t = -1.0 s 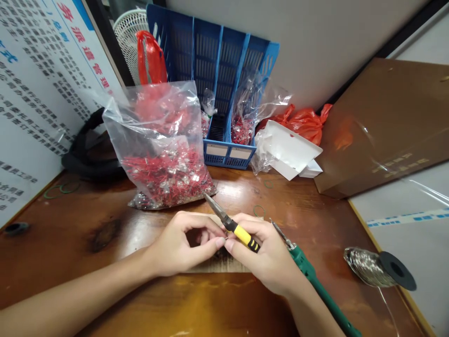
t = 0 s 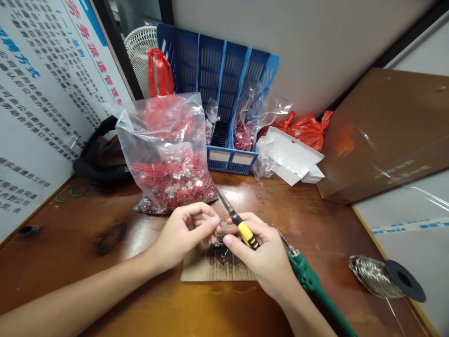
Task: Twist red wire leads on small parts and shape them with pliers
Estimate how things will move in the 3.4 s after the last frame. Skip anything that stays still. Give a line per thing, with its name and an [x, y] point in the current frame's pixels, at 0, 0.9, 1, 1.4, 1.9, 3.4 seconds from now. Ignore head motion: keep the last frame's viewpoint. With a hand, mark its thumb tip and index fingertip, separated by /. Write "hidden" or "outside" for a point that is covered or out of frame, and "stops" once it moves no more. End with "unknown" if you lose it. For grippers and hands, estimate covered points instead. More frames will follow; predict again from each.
yellow-handled needle-nose pliers: [237, 220] [249, 213] [256, 213] [257, 231] [260, 242] [298, 243]
small part with red wire lead: [222, 226] [220, 223] [216, 211] [222, 203] [224, 208] [227, 213]
left hand: [223, 219]/[218, 226] [219, 223]/[211, 233] [215, 213]/[206, 225] [216, 209]/[211, 221] [218, 212]/[214, 223] [220, 215]/[212, 230]
right hand: [226, 238]/[224, 236] [242, 224]/[241, 234] [249, 221]/[247, 232] [254, 241]/[252, 240] [254, 247]/[255, 260] [276, 248]/[278, 282]

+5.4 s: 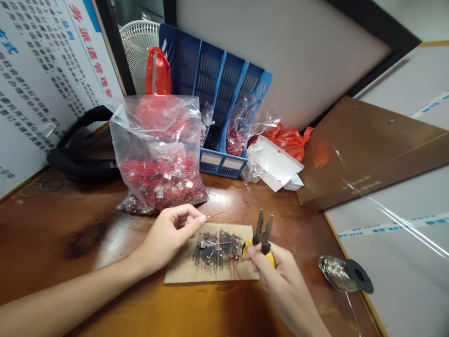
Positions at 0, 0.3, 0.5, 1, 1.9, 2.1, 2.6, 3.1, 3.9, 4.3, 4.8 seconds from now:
yellow-handled needle-nose pliers: [262, 244] [278, 248] [295, 261] [280, 247] [271, 230] [263, 227] [250, 235] [233, 233] [231, 234] [247, 232] [273, 229]
small part with red wire lead: [213, 215] [214, 216] [214, 216] [215, 216] [214, 216] [215, 215] [215, 215] [214, 211] [209, 216] [212, 231] [217, 234]
left hand: [208, 217]/[200, 230] [209, 217]/[201, 231] [208, 217]/[200, 230] [209, 217]/[200, 230] [208, 217]/[200, 230] [208, 216]/[199, 230] [207, 215]/[199, 229] [209, 216]/[204, 227] [209, 217]/[206, 226] [210, 227]/[211, 228] [214, 235]/[214, 235]
right hand: [250, 244]/[249, 266] [261, 251]/[249, 259] [266, 248]/[257, 261] [258, 242]/[248, 242] [269, 240]/[254, 232] [260, 239]/[246, 231] [242, 240]/[238, 231] [237, 242]/[234, 233] [236, 242]/[232, 235] [242, 238]/[237, 231] [261, 233]/[246, 228]

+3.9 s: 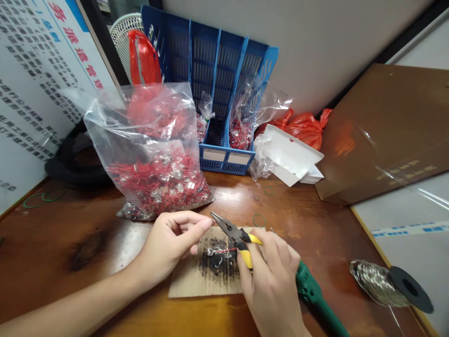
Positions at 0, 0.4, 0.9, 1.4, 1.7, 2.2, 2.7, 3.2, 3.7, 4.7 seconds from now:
yellow-handled needle-nose pliers: [241, 240] [259, 237] [291, 234] [289, 234] [293, 238] [268, 246] [269, 265] [254, 269] [259, 223] [237, 237]
small part with red wire lead: [213, 220] [217, 237] [224, 239] hidden hidden hidden hidden hidden [200, 234] [200, 230]
left hand: [213, 222]/[212, 231] [215, 234]/[217, 234] [221, 241]/[222, 240] [217, 236]/[213, 238] [214, 234]/[210, 237] [202, 251]/[200, 251] [194, 244]/[190, 249] [205, 236]/[195, 259] [203, 228]/[189, 251] [200, 227]/[197, 249]
right hand: [247, 249]/[242, 241] [253, 245]/[247, 236] [276, 240]/[258, 232] [279, 240]/[260, 234] [284, 243]/[266, 253] [256, 251]/[247, 274] [259, 270]/[248, 257] [256, 284]/[250, 269] [251, 233]/[249, 252] [244, 249]/[236, 238]

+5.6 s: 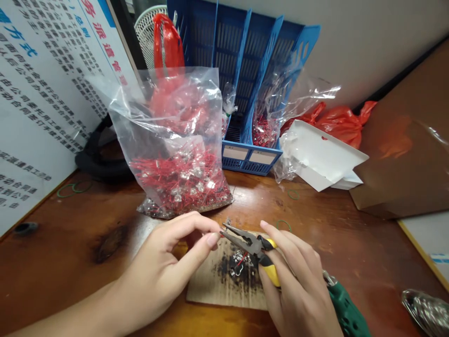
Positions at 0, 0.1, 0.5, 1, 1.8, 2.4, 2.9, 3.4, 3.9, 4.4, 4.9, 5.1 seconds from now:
yellow-handled needle-nose pliers: [260, 250] [261, 251] [261, 257] [260, 261] [257, 261] [256, 261] [281, 267] [266, 271] [265, 258] [269, 256] [283, 240] [278, 242]
small part with red wire lead: [220, 235] [221, 236] [222, 242] [219, 249] [217, 248] [216, 244] [218, 239] [216, 237] [229, 305] [221, 293] [238, 276] [230, 275]
left hand: [215, 235]/[224, 241] [213, 235]/[223, 241] [205, 243]/[226, 246] [202, 248]/[222, 254] [200, 249]/[220, 255] [200, 246]/[219, 251] [206, 237]/[217, 244] [207, 237]/[214, 246] [234, 311]/[243, 330] [223, 293]/[228, 309] [231, 283]/[241, 284] [231, 278]/[239, 281]
right hand: [273, 265]/[259, 251] [271, 265]/[256, 250] [272, 270]/[254, 262] [273, 271]/[254, 257] [275, 274]/[254, 256] [269, 271]/[254, 257] [271, 265]/[259, 257] [277, 276]/[256, 251] [249, 289]/[241, 288] [247, 284]/[249, 291] [257, 270]/[258, 276] [252, 272]/[253, 280]

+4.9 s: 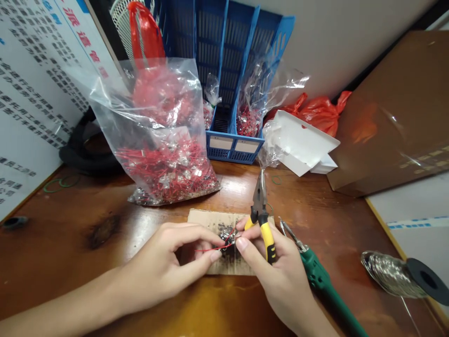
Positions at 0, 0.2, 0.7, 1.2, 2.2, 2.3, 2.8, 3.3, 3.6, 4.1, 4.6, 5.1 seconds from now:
yellow-handled needle-nose pliers: [260, 215] [256, 218] [257, 228] [249, 235] [235, 247] stops
small part with red wire lead: [222, 247] [215, 247] [195, 201] [180, 219] [180, 226] [180, 227] [181, 231] [187, 236] [186, 237] [186, 236] stops
left hand: [215, 253]/[224, 254] [215, 249]/[222, 251] [191, 202]/[189, 212] [186, 216]/[183, 227] [191, 223]/[189, 233] [191, 223]/[188, 234] [191, 229]/[189, 239] [188, 233]/[191, 244] [189, 233]/[193, 243] [190, 232]/[193, 241] [193, 229]/[196, 239] [196, 230]/[198, 240]
right hand: [237, 241]/[239, 246] [233, 243]/[234, 249] [242, 241]/[232, 232] unknown

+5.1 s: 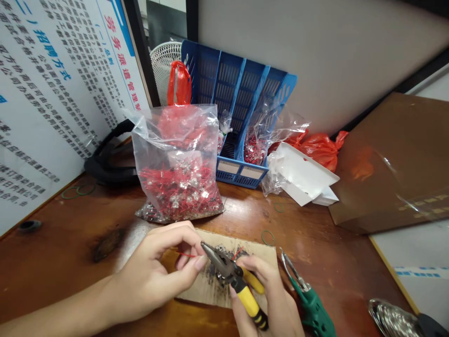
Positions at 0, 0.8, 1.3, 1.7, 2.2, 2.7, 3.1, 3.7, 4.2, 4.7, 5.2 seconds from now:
yellow-handled needle-nose pliers: [236, 278] [242, 280] [244, 283] [246, 286] [245, 289] [245, 286] [245, 281] [244, 282] [242, 272] [271, 262] [311, 242]
small part with red wire lead: [192, 256] [200, 267] [201, 269] [199, 275] [199, 280] [201, 279] [198, 273] [200, 268] [220, 253] [234, 243] [244, 235]
left hand: [201, 254]/[202, 264] [204, 267]/[209, 276] [206, 267]/[211, 277] [206, 274]/[212, 283] [205, 280]/[211, 291] [207, 277]/[213, 287] [205, 270]/[211, 280] [207, 266]/[209, 276] [222, 331]/[211, 286] [212, 286]/[206, 297] [239, 243]/[242, 239]
right hand: [242, 287]/[242, 266] [252, 280]/[238, 268] [228, 290]/[238, 277] [246, 280]/[243, 282] [240, 277]/[242, 286] [244, 280]/[241, 280] [255, 284]/[255, 277] [254, 288]/[251, 291] [242, 298]/[240, 265] [260, 275]/[253, 258] [290, 252]/[296, 253]

